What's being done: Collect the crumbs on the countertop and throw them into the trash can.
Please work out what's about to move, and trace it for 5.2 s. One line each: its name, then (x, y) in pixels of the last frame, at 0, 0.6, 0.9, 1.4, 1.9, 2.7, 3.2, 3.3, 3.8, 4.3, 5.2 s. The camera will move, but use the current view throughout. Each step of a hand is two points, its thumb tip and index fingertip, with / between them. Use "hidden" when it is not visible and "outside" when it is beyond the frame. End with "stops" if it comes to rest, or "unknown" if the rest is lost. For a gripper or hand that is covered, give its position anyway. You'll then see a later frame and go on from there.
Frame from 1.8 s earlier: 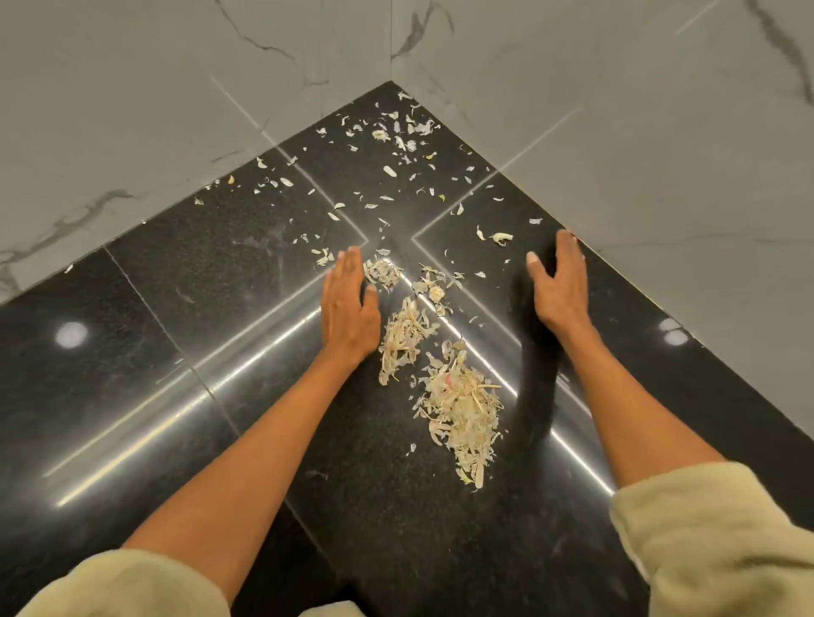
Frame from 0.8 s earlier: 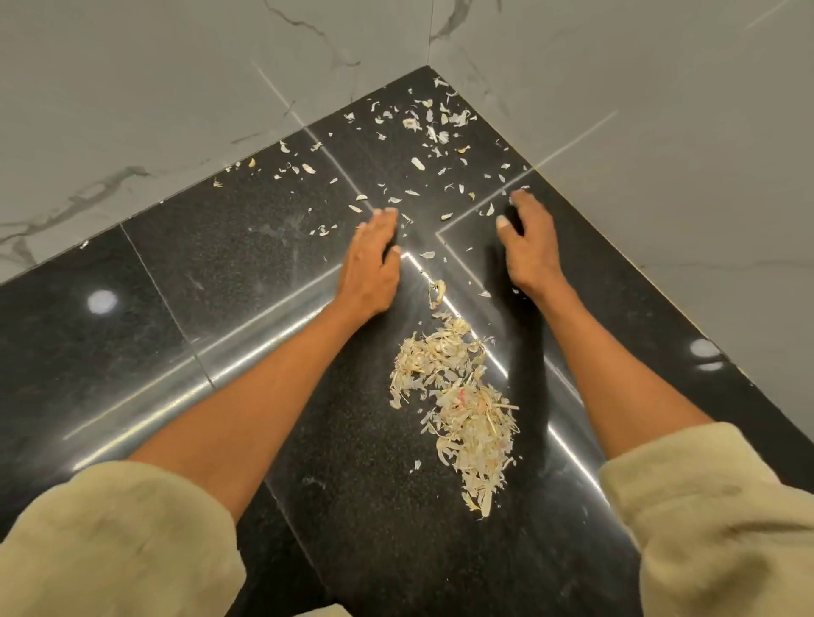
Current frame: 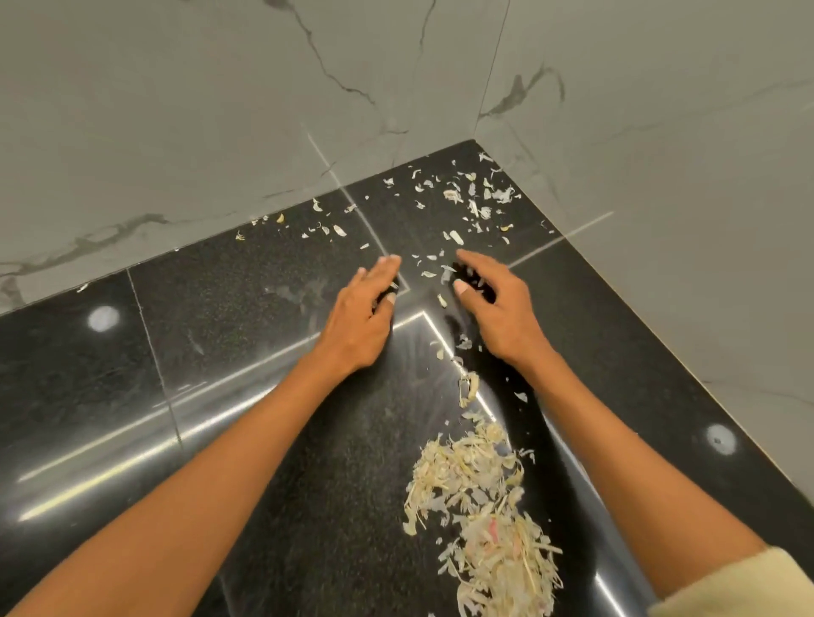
pile of pale garlic peel crumbs: (486, 522) (486, 522) (486, 522) (486, 522) (486, 522) (486, 522) (486, 522) (486, 522) (500, 504) (491, 520) (481, 519)
left hand: (381, 292)/(387, 252) (294, 243)/(280, 212) (300, 242)/(279, 208) (335, 200)/(345, 171) (344, 225)/(366, 191) (347, 218)/(355, 178) (352, 220)/(359, 183) (361, 222)/(364, 181) (391, 292)/(412, 253) (411, 440)/(434, 381) (420, 278)/(430, 232)
right hand: (469, 274)/(472, 246) (477, 196)/(496, 169) (434, 195)/(437, 170) (444, 164)/(441, 151) (398, 207)/(378, 189) (413, 192)/(410, 166) (458, 190)/(459, 175) (450, 199)/(450, 176) (416, 289)/(399, 263) (441, 423)/(427, 386) (513, 360)/(485, 330)

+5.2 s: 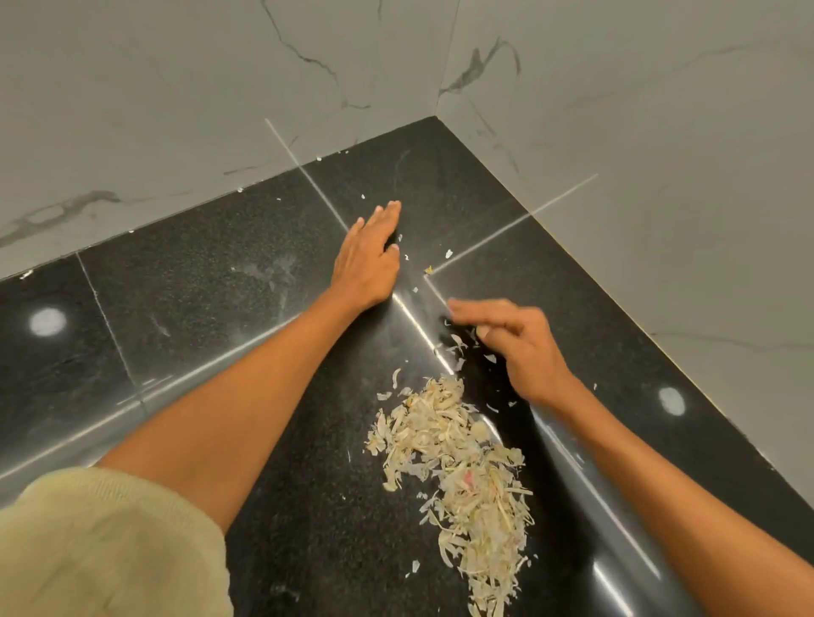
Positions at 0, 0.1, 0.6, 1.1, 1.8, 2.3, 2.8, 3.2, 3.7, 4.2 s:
pile of pale garlic peel crumbs: (460, 473) (460, 473) (465, 480) (465, 478) (472, 483) (478, 497) (471, 488) stops
left hand: (391, 253)/(399, 208) (404, 266)/(421, 223) (405, 383)/(442, 364) (429, 392)/(451, 342) (449, 448)/(465, 392) (469, 448)/(491, 398) (372, 363)/(380, 318) (254, 264)/(239, 222) (251, 224)/(250, 179) (329, 296)/(352, 255)
right hand: (483, 326)/(456, 299) (487, 285)/(472, 247) (484, 401)/(445, 371) (498, 413)/(479, 370) (592, 427)/(596, 381) (549, 423)/(552, 374) (463, 382)/(447, 344) (388, 286)/(393, 246) (355, 181)/(361, 152) (394, 312)/(363, 294)

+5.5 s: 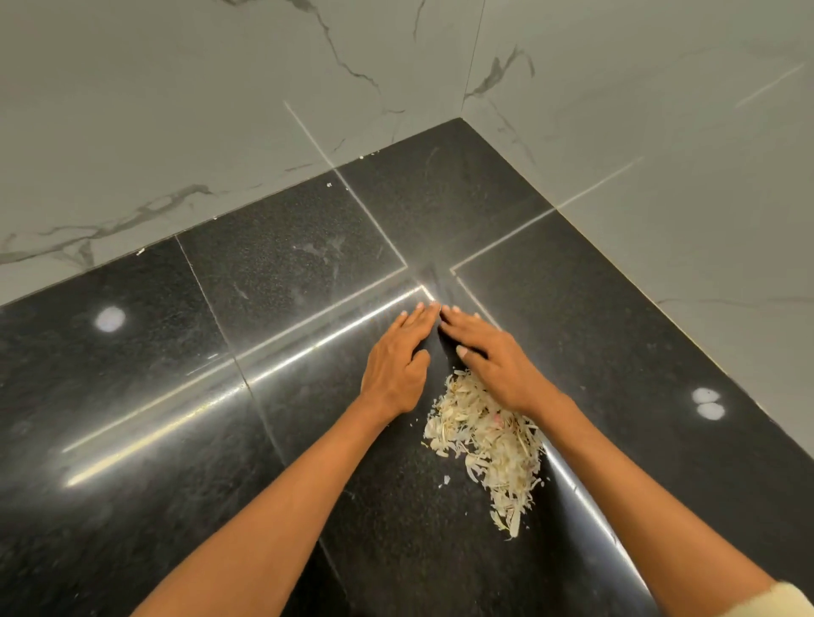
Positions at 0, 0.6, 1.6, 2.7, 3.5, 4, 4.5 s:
left hand: (420, 351)/(431, 304) (434, 359)/(439, 307) (453, 384)/(463, 339) (467, 458)/(471, 398) (434, 510)/(441, 442) (401, 522)/(407, 458) (315, 537)/(314, 471)
right hand: (458, 351)/(441, 321) (484, 359)/(475, 331) (510, 408)/(498, 377) (503, 455)/(511, 411) (524, 581)/(507, 546) (469, 573)/(442, 539) (356, 577)/(338, 503)

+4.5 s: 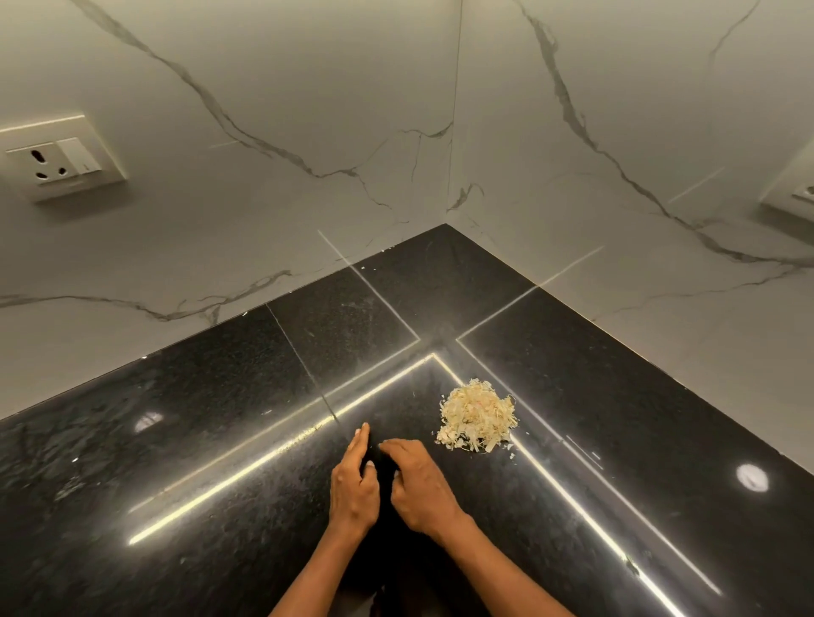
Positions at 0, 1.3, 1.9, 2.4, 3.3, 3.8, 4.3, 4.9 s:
left hand: (366, 469)/(364, 426) (443, 459)/(437, 416) (435, 454)/(443, 422) (434, 461)/(448, 433) (454, 415)/(446, 383) (465, 385)/(463, 367) (467, 384)/(473, 369) (467, 394)/(473, 373)
right hand: (395, 466)/(381, 441) (490, 467)/(473, 454) (518, 469)/(499, 455) (523, 480)/(503, 461) (500, 429)/(510, 401) (492, 391)/(496, 376) (491, 389)/(491, 373) (507, 398)/(508, 385)

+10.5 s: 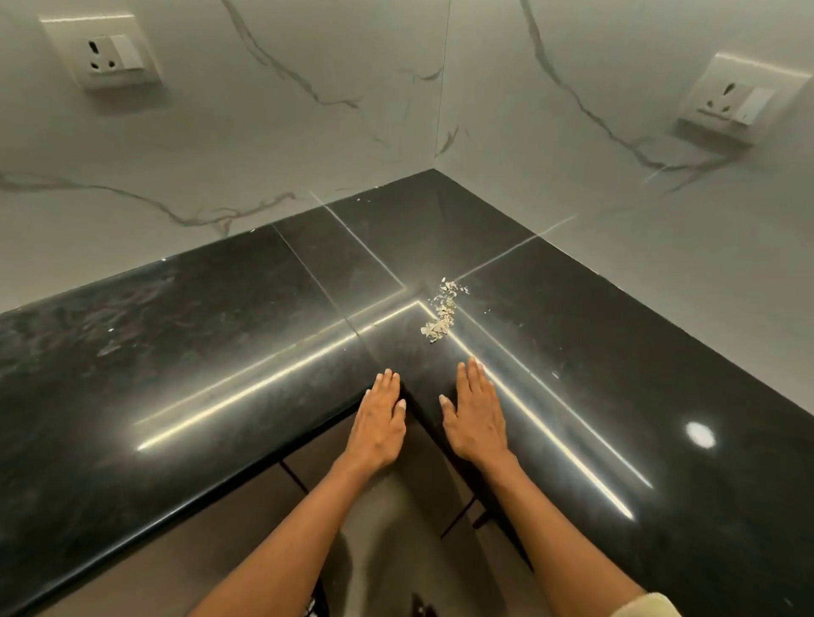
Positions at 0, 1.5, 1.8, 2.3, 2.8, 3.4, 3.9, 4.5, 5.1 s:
pile of pale garlic peel crumbs: (443, 313) (436, 309) (435, 316) (445, 329) (444, 330) (440, 337) (433, 343) (448, 361) (463, 380)
left hand: (396, 400)/(390, 371) (433, 292)/(438, 276) (435, 318)/(438, 300) (431, 328)/(430, 296) (433, 345)/(440, 316) (418, 339)/(401, 311) (419, 343)/(410, 318) (413, 350)/(404, 324) (422, 355)/(411, 331)
right hand: (446, 393)/(466, 361) (443, 294)/(445, 279) (445, 324)/(444, 303) (463, 306)/(464, 288) (463, 333)/(453, 320) (450, 317)/(440, 302) (439, 349)/(429, 328) (438, 361)/(422, 341) (444, 345)/(435, 321)

